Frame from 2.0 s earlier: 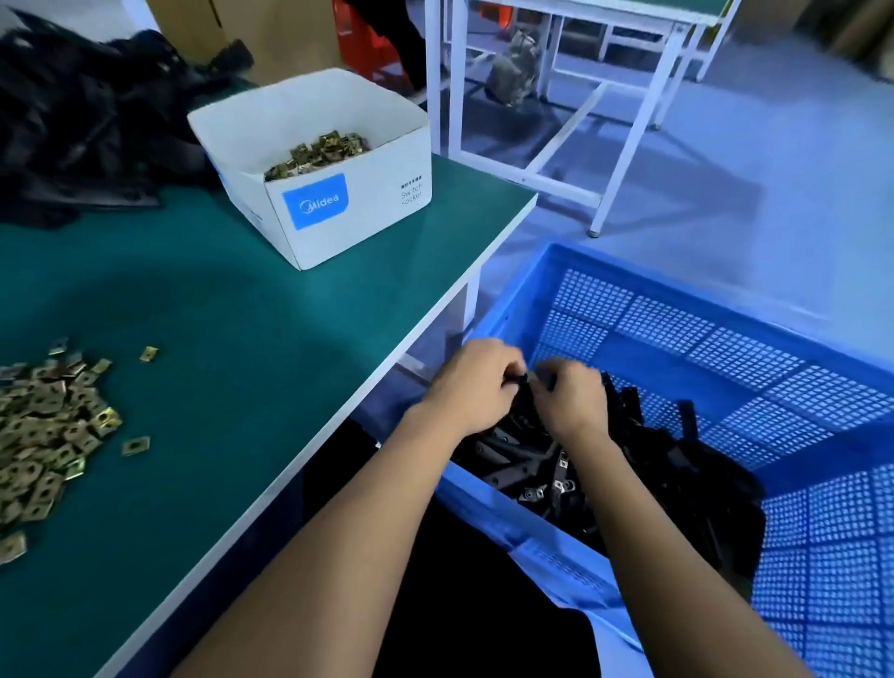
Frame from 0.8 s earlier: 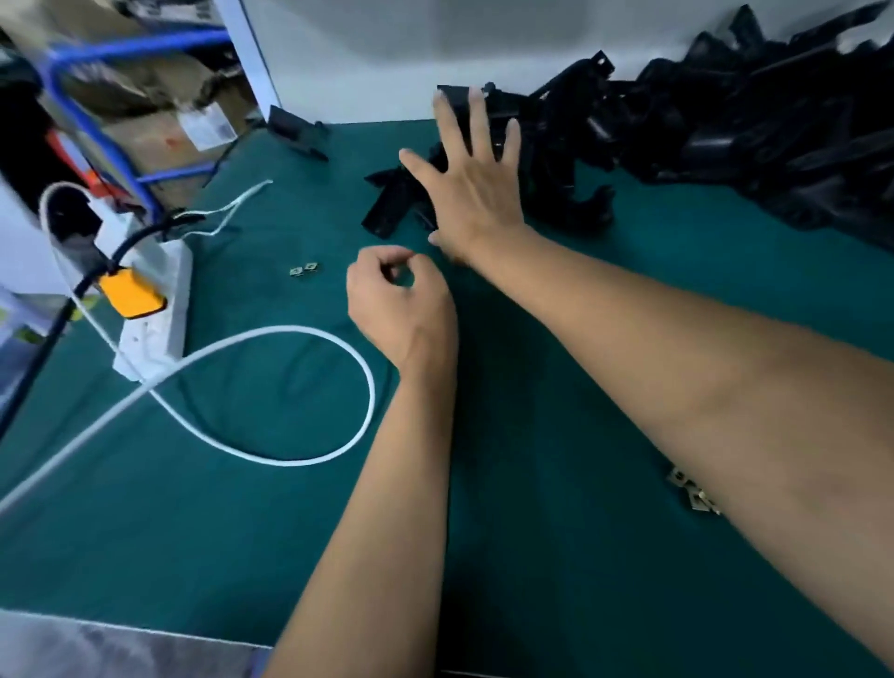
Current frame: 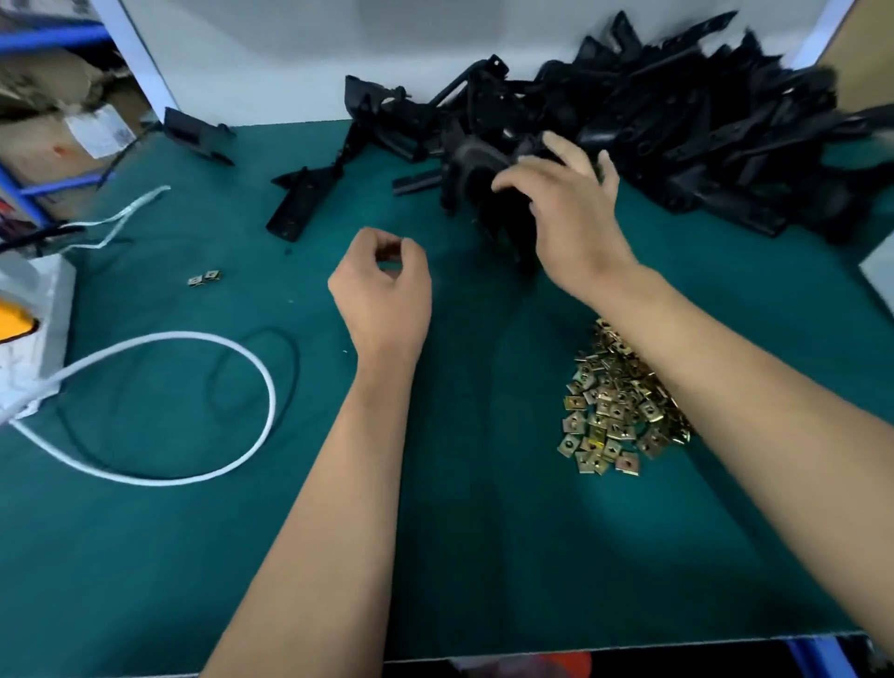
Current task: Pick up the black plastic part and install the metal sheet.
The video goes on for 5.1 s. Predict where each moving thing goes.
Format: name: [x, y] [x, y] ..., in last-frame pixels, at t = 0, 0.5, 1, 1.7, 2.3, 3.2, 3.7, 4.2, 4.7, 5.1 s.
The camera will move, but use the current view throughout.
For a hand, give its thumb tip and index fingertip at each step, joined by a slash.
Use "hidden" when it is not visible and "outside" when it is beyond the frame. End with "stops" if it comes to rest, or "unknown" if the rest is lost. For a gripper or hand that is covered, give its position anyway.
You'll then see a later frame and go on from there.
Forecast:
black plastic bracket: [503, 212] [521, 259] [478, 318] [478, 333] [487, 335] [486, 338] stops
small brass metal clip: hidden hidden [593, 332] [564, 260] [558, 259] [549, 259] [552, 261] [546, 263] [536, 256] [540, 262]
left hand: [402, 245]/[409, 257] [467, 197]/[475, 219] [494, 237]/[500, 256] [530, 262]/[534, 269] [536, 274]/[543, 264] [539, 277]/[544, 268] [539, 277]/[541, 273] [546, 279]/[539, 272] [536, 272]/[526, 278] [548, 282]/[541, 279]
right hand: [567, 222]/[503, 190] [567, 223]/[545, 245] [583, 347]/[591, 330] [565, 263]/[567, 251] [566, 259]/[563, 251] [555, 258]/[551, 263] [560, 256]/[554, 261] [554, 258]/[551, 262] [558, 257]/[541, 272] [551, 252]/[554, 278]

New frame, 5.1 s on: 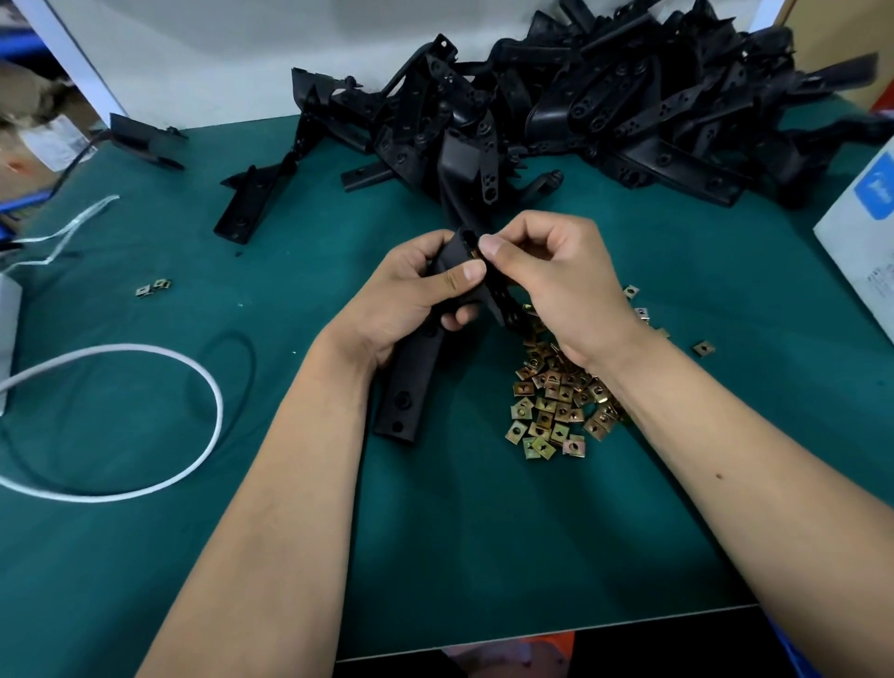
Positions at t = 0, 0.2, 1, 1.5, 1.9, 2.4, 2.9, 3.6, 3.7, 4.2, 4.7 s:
black plastic bracket: [423, 333] [424, 333] [420, 303] [431, 314] [424, 320] [419, 320] [420, 320] [423, 322] [423, 316] [438, 316] [434, 322]
small brass metal clip: [476, 249] [467, 243] [429, 218] [446, 226] [456, 232] [451, 231] [450, 231] [459, 234] [451, 228] [452, 233] [451, 238]
small brass metal clip: hidden hidden [529, 309] [514, 234] [494, 248] [502, 233] [492, 256] [489, 267] [484, 257] [489, 259] [487, 267]
left hand: [485, 268]/[479, 266] [489, 265]/[487, 267] [455, 252]/[443, 251] [474, 265]/[464, 249] [479, 279]/[467, 257] [473, 277]/[460, 259] [473, 276]/[462, 257] [479, 277]/[466, 257] [471, 263]/[457, 250] [462, 248]/[454, 227] [455, 250]/[449, 229]
right hand: [486, 238]/[492, 263] [478, 240]/[491, 269] [526, 315]/[538, 308] [525, 238]/[514, 229] [506, 249]/[496, 236] [511, 239]/[502, 239] [497, 256]/[491, 247] [492, 262]/[491, 256] [494, 253]/[489, 257] [464, 267]/[492, 277] [462, 277]/[489, 287]

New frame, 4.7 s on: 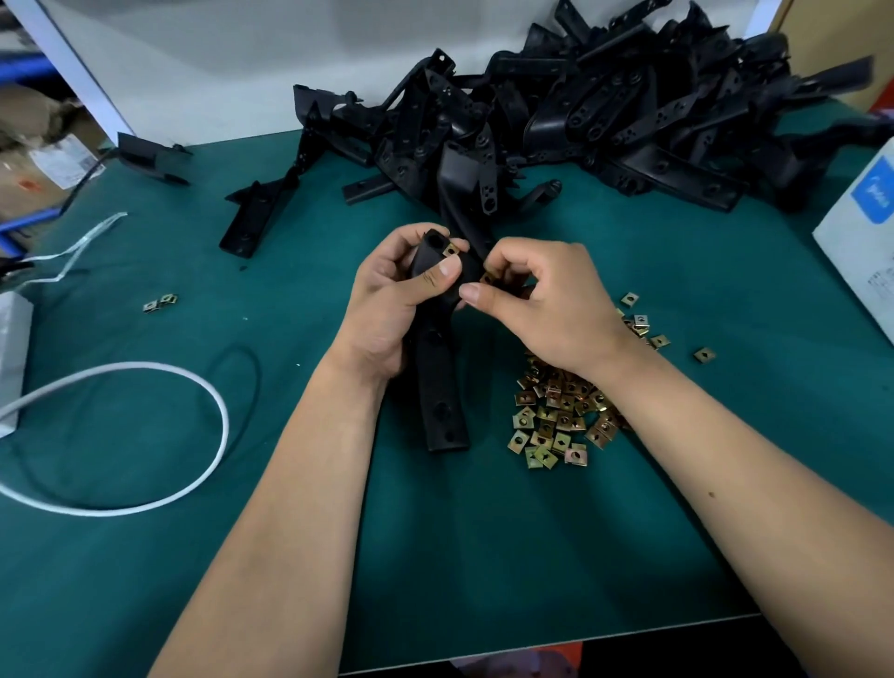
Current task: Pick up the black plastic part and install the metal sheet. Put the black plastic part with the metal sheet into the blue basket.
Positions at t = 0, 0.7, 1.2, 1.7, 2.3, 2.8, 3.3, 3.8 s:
black plastic bracket: [436, 333] [761, 327] outside hidden hidden hidden hidden hidden
black plastic bracket: [464, 183] [464, 183] [464, 183] [464, 183] [464, 183] [455, 178] [347, 254] [450, 293]
small brass metal clip: [451, 250] [884, 231] hidden hidden hidden hidden hidden hidden
left hand: [456, 262]/[449, 241] [878, 262]/[869, 223] outside outside [460, 239]/[455, 231] [367, 232]/[375, 243] [357, 232]/[342, 231] [439, 227]/[459, 249]
right hand: [463, 288]/[489, 298] [832, 290]/[838, 251] outside outside [499, 278]/[501, 238] [416, 185]/[477, 180] [429, 248]/[422, 243] [524, 304]/[539, 302]

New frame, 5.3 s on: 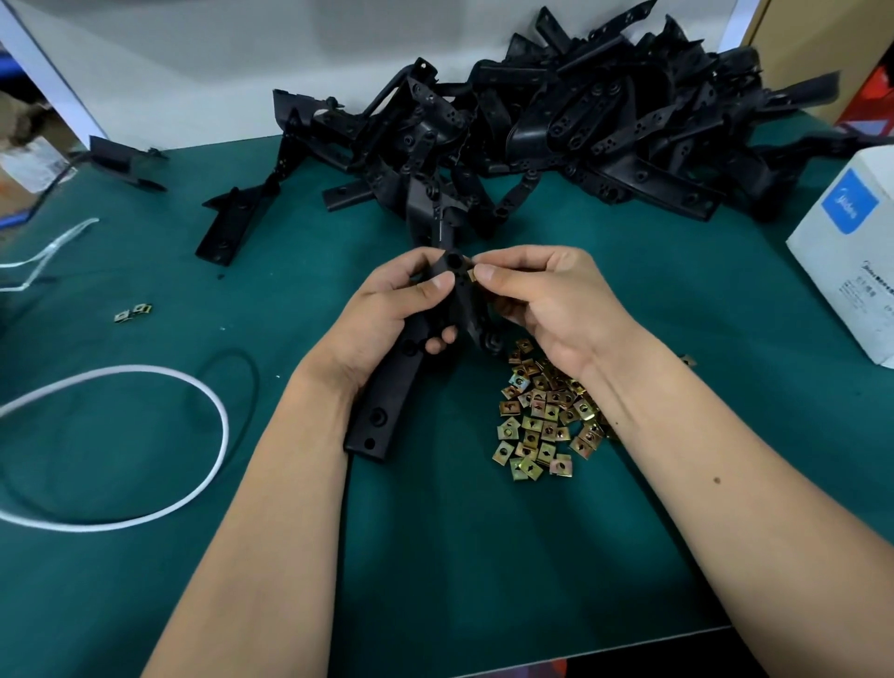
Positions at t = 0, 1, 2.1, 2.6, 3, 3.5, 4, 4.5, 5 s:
black plastic bracket: [412, 343] [421, 341] [409, 338] [407, 340] [410, 339] [410, 340] [415, 325] [420, 334] [532, 327]
small brass metal clip: [472, 274] [469, 266] [444, 256] [447, 259] [443, 255] [445, 255] [431, 245] [437, 258] [569, 234]
small brass metal clip: hidden hidden [482, 283] [480, 288] [477, 285] [475, 286] [464, 271] [468, 285] hidden
left hand: [453, 282]/[466, 274] [455, 273]/[464, 252] [467, 299]/[452, 278] [470, 304]/[451, 281] [467, 298]/[449, 279] [468, 299]/[451, 280] [420, 249]/[427, 248] [425, 259]/[438, 264] [551, 227]/[559, 230]
right hand: [475, 279]/[473, 266] [547, 268]/[559, 283] [482, 273]/[485, 281] [475, 277]/[485, 291] [470, 269]/[477, 290] [471, 269]/[483, 292] [449, 289]/[464, 281] [451, 299]/[474, 298] [570, 265]/[598, 294]

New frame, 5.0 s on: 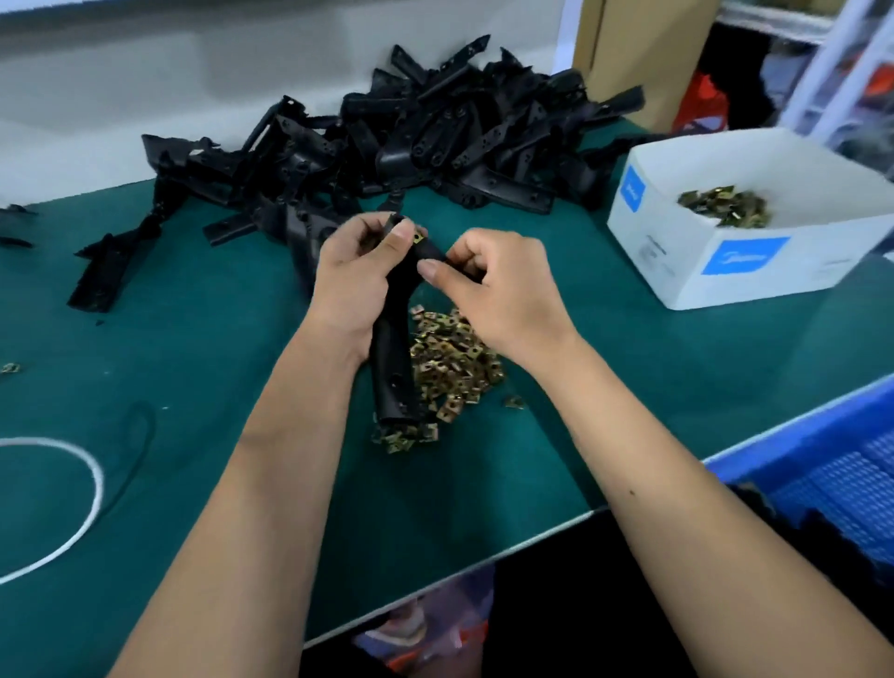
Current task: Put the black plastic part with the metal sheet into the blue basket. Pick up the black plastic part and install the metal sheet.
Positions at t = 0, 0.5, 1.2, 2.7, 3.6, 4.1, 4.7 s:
black plastic bracket: [395, 319] outside [887, 631] hidden hidden hidden hidden
black plastic bracket: [310, 245] hidden hidden [248, 268] [291, 307] [245, 311] [246, 312]
small brass metal clip: hidden hidden hidden hidden [372, 277] [316, 294] [312, 304]
left hand: [405, 234]/[409, 235] outside outside [219, 235]/[262, 245] [232, 255]/[279, 267] [243, 271]/[245, 297] [247, 275]/[252, 300]
right hand: [421, 263]/[451, 285] outside outside [279, 288]/[277, 178] [370, 277]/[377, 275] [326, 290]/[323, 305] [323, 299]/[318, 313]

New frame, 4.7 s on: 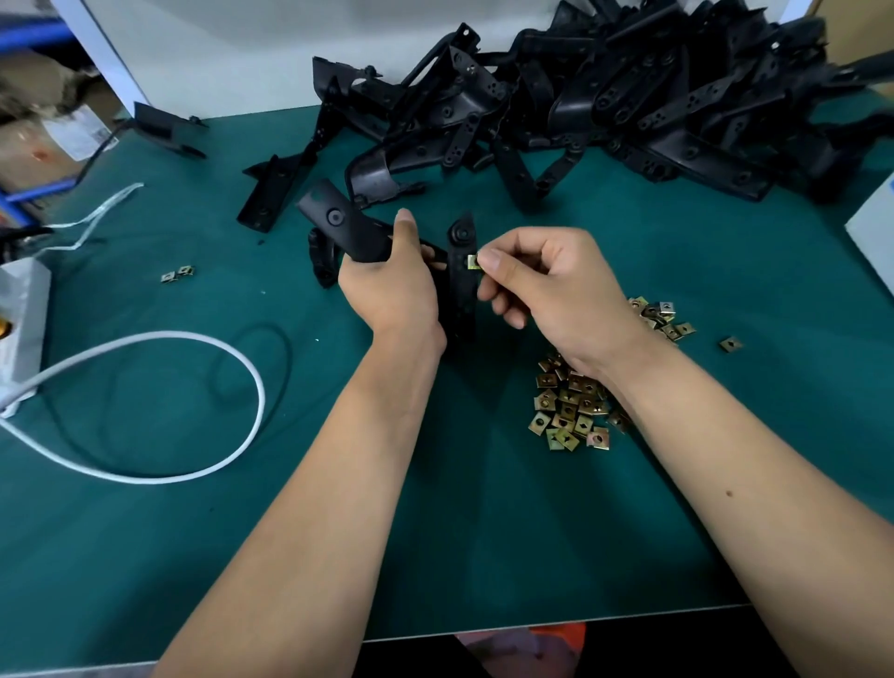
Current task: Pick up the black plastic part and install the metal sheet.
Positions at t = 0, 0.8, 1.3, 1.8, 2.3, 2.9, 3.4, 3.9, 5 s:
black plastic bracket: [398, 259] [401, 255] [448, 236] [436, 241] [438, 239] [441, 238] stops
small brass metal clip: [474, 261] [471, 270] [523, 226] [491, 198] [494, 195] [503, 198] [505, 199] stops
small brass metal clip: hidden hidden hidden hidden [539, 230] [528, 236] [528, 237] stops
left hand: [403, 219]/[404, 247] [402, 228]/[400, 246] [500, 212]/[467, 229] [497, 244]/[475, 228] [498, 244]/[487, 216] [503, 247]/[492, 220] [505, 250]/[495, 223] [505, 250]/[503, 226] [502, 253]/[489, 228]
right hand: [486, 258]/[478, 273] [478, 263]/[477, 279] [531, 222]/[527, 241] [593, 263]/[610, 273] [544, 237]/[536, 226] [534, 238]/[529, 234] [533, 242]/[529, 236] [532, 251]/[530, 242] [548, 231]/[535, 245]

